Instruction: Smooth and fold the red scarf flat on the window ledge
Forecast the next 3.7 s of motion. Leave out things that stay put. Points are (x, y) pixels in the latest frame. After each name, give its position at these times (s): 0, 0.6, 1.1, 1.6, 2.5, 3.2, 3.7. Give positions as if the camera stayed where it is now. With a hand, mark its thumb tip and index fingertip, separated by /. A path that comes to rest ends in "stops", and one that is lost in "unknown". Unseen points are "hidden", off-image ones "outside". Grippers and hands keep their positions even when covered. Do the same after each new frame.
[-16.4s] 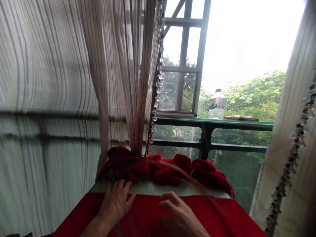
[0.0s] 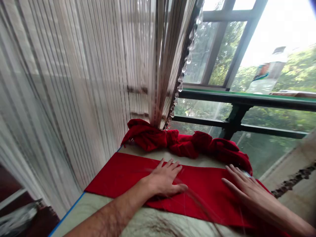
flat red scarf: (193, 191) (195, 192) (196, 192) (197, 193) (186, 190) (191, 190) (199, 185)
left hand: (190, 189)/(183, 167) (190, 189)/(183, 167) (190, 188)/(184, 168) (190, 188)/(184, 167) (172, 170)/(173, 167) (171, 171)/(173, 172) (172, 169)/(175, 160)
right hand: (225, 183)/(222, 167) (213, 171)/(213, 164) (214, 171)/(214, 164) (218, 167)/(214, 161) (186, 170)/(189, 179) (181, 184)/(188, 192) (167, 200)/(162, 196)

